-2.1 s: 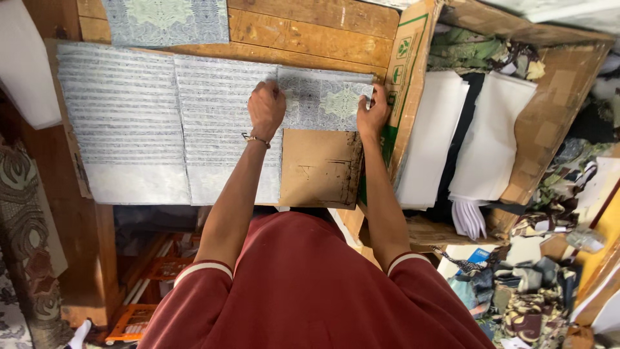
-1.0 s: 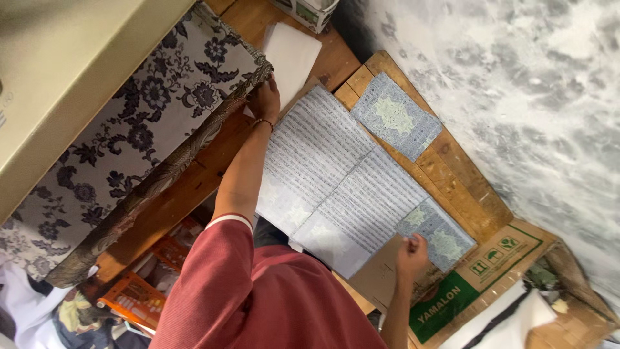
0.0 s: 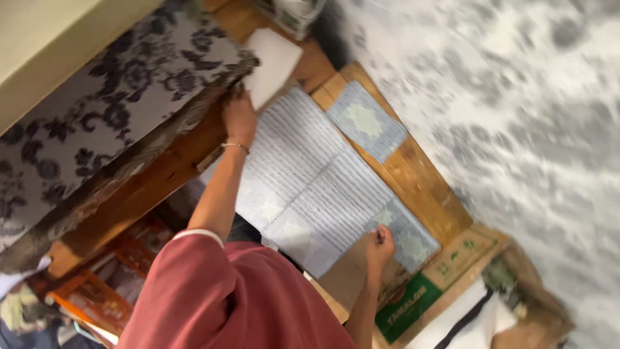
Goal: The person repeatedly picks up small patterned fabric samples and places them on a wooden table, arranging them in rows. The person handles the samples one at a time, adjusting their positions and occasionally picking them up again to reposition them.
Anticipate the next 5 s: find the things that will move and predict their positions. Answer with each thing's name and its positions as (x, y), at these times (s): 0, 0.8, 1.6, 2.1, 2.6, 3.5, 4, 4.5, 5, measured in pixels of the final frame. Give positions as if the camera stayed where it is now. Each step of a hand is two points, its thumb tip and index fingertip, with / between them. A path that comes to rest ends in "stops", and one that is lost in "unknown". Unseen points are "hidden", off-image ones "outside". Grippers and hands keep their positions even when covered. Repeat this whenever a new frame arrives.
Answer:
white interfacing sheet: (268, 66) (408, 299) (406, 246) (402, 244) (393, 239) stops
blue patterned fabric piece: (366, 121) (366, 121) (366, 121) (366, 121) (366, 121) (400, 189) (389, 170) (378, 152) (368, 134)
left hand: (248, 92)/(243, 85) (432, 327)/(444, 319) (396, 231)/(397, 218) (394, 227)/(397, 212) (387, 232)/(388, 218) (273, 240)/(275, 227) (251, 222)/(253, 210) (258, 219)/(260, 206) (282, 183)/(284, 174)
right hand: (374, 228)/(379, 223) (450, 333)/(435, 296) (418, 277)/(431, 272) (420, 272)/(447, 273) (423, 272)/(448, 271) (374, 172)/(383, 172) (321, 154)/(321, 154) (310, 144)/(310, 143) (382, 135)/(385, 132)

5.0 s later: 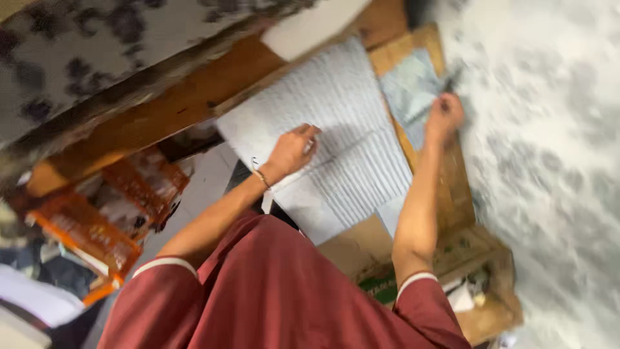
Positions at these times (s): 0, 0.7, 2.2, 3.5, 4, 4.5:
blue patterned fabric piece: (415, 95) (492, 170) (400, 227) (410, 207) stops
left hand: (314, 144)/(317, 133) (523, 181)/(510, 166) (411, 224)/(411, 218) (418, 191)/(418, 191) (426, 194)/(426, 193) (422, 192)/(421, 191)
right hand: (436, 101)/(440, 98) (485, 182)/(509, 180) (408, 240)/(420, 239) (426, 237)/(434, 242) (425, 236)/(438, 238) (432, 232)/(443, 238)

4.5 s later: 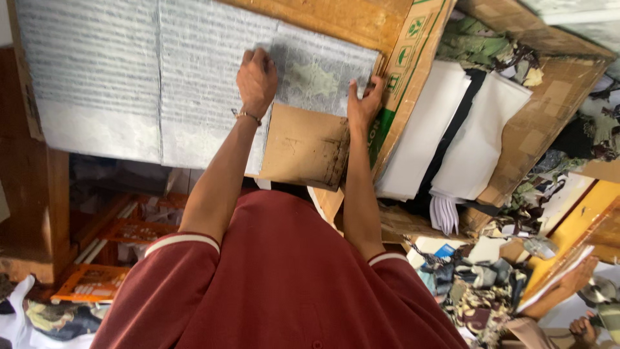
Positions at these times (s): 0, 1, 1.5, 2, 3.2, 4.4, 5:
white interfacing sheet: hidden hidden outside (17, 3) (290, 149) (326, 87) (330, 89)
left hand: (269, 60)/(267, 60) (143, 37)/(134, 35) outside outside/(11, 45) (285, 147)/(280, 132) (291, 71)/(274, 43) (285, 75)/(260, 42)
right hand: (353, 83)/(371, 77) (347, 95)/(359, 80) (288, 112)/(294, 105) (251, 108)/(257, 101) (329, 152)/(327, 146) (366, 99)/(385, 86) (363, 101)/(389, 83)

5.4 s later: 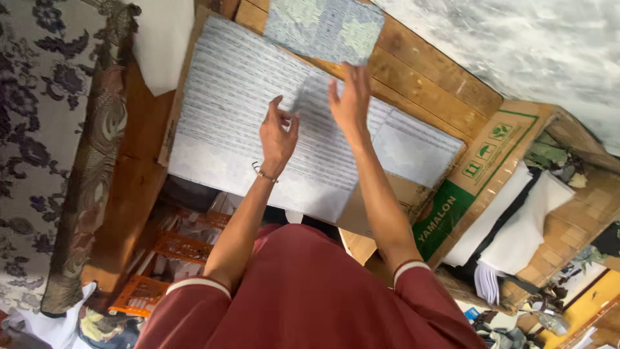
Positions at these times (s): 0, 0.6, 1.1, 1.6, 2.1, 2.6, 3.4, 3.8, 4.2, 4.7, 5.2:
blue patterned fabric piece: (324, 27) (326, 28) (337, 21) (318, 31) (381, 70) (435, 183) (392, 179) (409, 164) (407, 160) (410, 160) (414, 164)
left hand: (298, 115)/(281, 97) (215, 89)/(200, 76) (322, 36)/(313, 33) (284, 15)/(281, 25) (387, 66)/(387, 87) (473, 211)/(477, 205) (381, 169)/(378, 165) (396, 152)/(397, 147) (390, 153)/(390, 145) (393, 151)/(392, 146) (305, 121)/(295, 118)
right hand: (333, 80)/(343, 64) (281, 21)/(285, 18) (322, 43)/(321, 37) (351, 58)/(353, 50) (396, 103)/(398, 98) (478, 196)/(516, 177) (438, 197)/(441, 189) (451, 176)/(465, 165) (451, 172)/(470, 161) (448, 170)/(471, 162) (450, 178)/(474, 173)

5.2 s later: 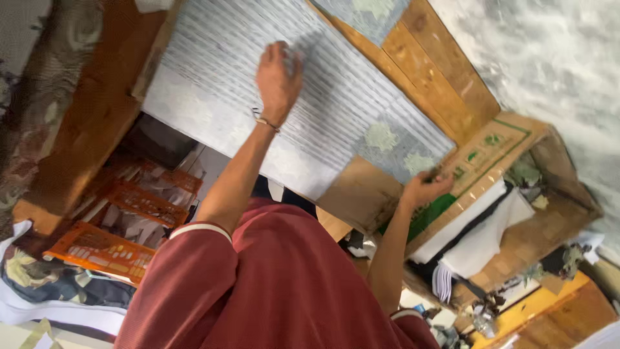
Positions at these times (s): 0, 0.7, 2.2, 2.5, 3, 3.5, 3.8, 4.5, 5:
white interfacing sheet: hidden outside (138, 34) (182, 53) (350, 217) (385, 176) (393, 157) (396, 157) (404, 158)
left hand: (296, 57)/(286, 49) outside (126, 35)/(133, 45) (179, 99)/(181, 90) (340, 225)/(334, 227) (395, 177)/(392, 166) (393, 153)/(392, 138) (386, 142)/(388, 137) (381, 140)/(386, 131)
right hand: (428, 171)/(453, 170) (372, 147)/(390, 142) (370, 140)/(379, 133) (287, 111)/(297, 93) (399, 233)/(379, 199) (404, 195)/(407, 190) (417, 180)/(428, 171) (420, 181)/(441, 175) (427, 184)/(447, 179)

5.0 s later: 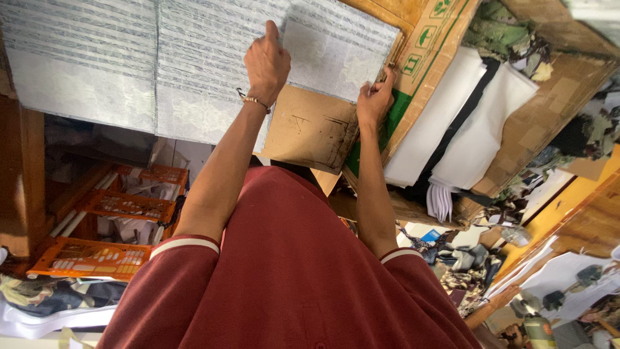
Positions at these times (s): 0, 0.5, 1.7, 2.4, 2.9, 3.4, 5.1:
white interfacing sheet: (334, 66) (347, 79) (347, 79) (347, 79) (347, 79) (347, 79) hidden
blue patterned fabric piece: outside outside outside outside outside (253, 75) (282, 87)
left hand: (277, 51)/(274, 35) (242, 42)/(225, 26) outside outside (358, 69)/(362, 55) unknown
right hand: (365, 85)/(385, 67) (310, 46)/(318, 20) outside outside (364, 72)/(409, 46) (328, 162)/(319, 142) (327, 89)/(328, 88)

